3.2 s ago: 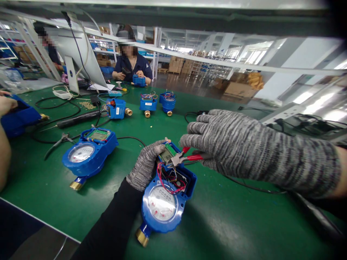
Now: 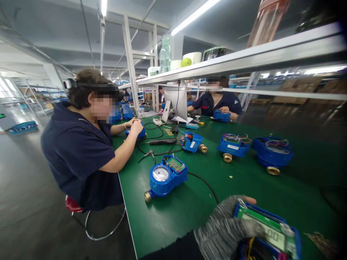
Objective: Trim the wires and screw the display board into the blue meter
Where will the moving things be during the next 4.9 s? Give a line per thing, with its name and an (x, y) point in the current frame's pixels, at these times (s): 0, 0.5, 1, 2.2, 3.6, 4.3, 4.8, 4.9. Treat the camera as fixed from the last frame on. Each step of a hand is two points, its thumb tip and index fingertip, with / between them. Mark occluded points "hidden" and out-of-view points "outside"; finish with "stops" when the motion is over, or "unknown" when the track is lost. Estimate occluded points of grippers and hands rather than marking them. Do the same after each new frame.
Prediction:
blue water meter body: (258, 253) outside outside outside outside outside outside outside
display board in blue lidded housing: (267, 231) (265, 232) (276, 239) outside outside stops
left hand: (267, 238)/(253, 202) (266, 236)/(243, 193) (284, 248)/(256, 202) outside/(293, 244) outside/(293, 248) outside/(295, 249) outside/(292, 248) outside/(292, 248)

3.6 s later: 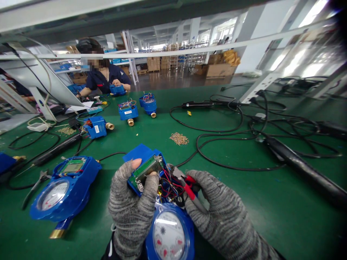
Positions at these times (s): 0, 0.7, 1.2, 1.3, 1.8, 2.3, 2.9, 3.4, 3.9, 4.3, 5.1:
blue water meter body: (170, 222) (170, 222) (170, 222) (171, 222) (167, 221) (154, 226) stops
display board in blue lidded housing: (146, 170) (146, 172) (147, 172) (147, 171) (146, 167) (140, 167) (151, 168) stops
red-handled wire cutters: (188, 186) (188, 187) (189, 187) (189, 187) (190, 184) (217, 165) (166, 175) (164, 179) (164, 179) (165, 178) (170, 176)
left hand: (148, 171)/(138, 162) (150, 170)/(138, 162) (150, 171)/(138, 162) (151, 171)/(139, 162) (149, 168)/(137, 155) (138, 163)/(140, 149) (155, 164)/(162, 154) (156, 165)/(165, 155) stops
right hand: (191, 190)/(186, 180) (190, 188)/(186, 180) (189, 186)/(186, 183) (189, 187)/(186, 184) (192, 188)/(187, 180) (227, 160)/(219, 152) (166, 154)/(165, 149) (158, 162)/(166, 152) (158, 162)/(167, 152) (156, 161)/(168, 152) (166, 158)/(173, 151)

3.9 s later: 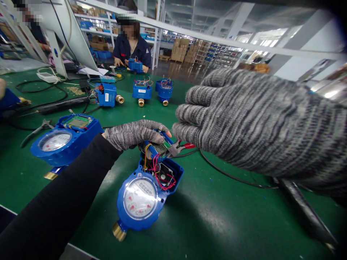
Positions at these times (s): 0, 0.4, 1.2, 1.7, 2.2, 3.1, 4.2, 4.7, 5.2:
display board in blue lidded housing: (158, 145) (158, 145) (158, 145) (157, 145) (158, 145) (158, 146) (158, 138) (153, 140) (149, 141)
red-handled wire cutters: (182, 147) (183, 147) (184, 150) (184, 148) (185, 149) (185, 148) (241, 157) (225, 198) (239, 194)
left hand: (165, 142)/(174, 137) (164, 143)/(173, 138) (165, 142)/(171, 136) (164, 142)/(172, 135) (165, 142)/(172, 136) (166, 142)/(171, 136) (160, 133)/(161, 125) unknown
right hand: (181, 130)/(181, 131) (176, 130)/(181, 132) (182, 134)/(186, 133) (190, 132)/(186, 133) (188, 135)/(186, 133) (196, 142)/(187, 135) (236, 163)/(233, 155) (249, 199)/(227, 198) (212, 177)/(212, 162)

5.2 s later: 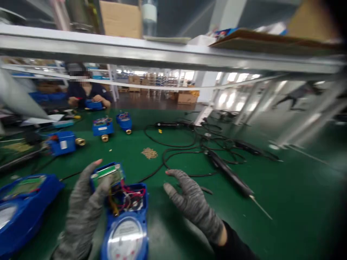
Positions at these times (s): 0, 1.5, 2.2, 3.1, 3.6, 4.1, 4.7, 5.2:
blue water meter body: (126, 227) (124, 226) (123, 226) (126, 225) (120, 227) (117, 230) (120, 229) (120, 230)
display board in blue lidded housing: (107, 178) (110, 181) (106, 182) (98, 184) (92, 184) (96, 185) (103, 184) (106, 185)
left hand: (111, 179)/(99, 163) (121, 182)/(122, 175) (115, 184)/(120, 173) (102, 184)/(114, 175) (103, 180)/(105, 172) (109, 181)/(111, 178) (116, 182)/(116, 177) (117, 183)/(119, 177)
right hand: (166, 184)/(166, 172) (132, 180)/(131, 182) (132, 175)/(131, 174) (115, 177)/(119, 180) (128, 174)/(127, 168) (120, 186)/(115, 188) (125, 178)/(129, 185) (126, 181)/(125, 184)

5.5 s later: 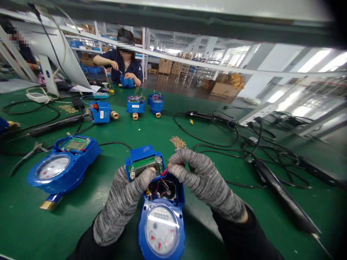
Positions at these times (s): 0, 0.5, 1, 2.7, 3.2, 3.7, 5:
blue water meter body: (162, 219) (166, 220) (169, 220) (171, 228) (168, 226) (170, 224) (161, 239)
display board in blue lidded housing: (145, 166) (142, 165) (142, 166) (141, 182) (140, 195) (150, 190) (180, 174)
left hand: (156, 169)/(158, 161) (150, 168)/(153, 156) (151, 171)/(152, 157) (168, 186)/(161, 160) unknown
right hand: (172, 165)/(172, 168) (169, 164)/(169, 166) (163, 162)/(163, 163) (172, 182)/(169, 172) (171, 190)/(171, 177) (184, 197)/(179, 179) (187, 184)/(175, 170)

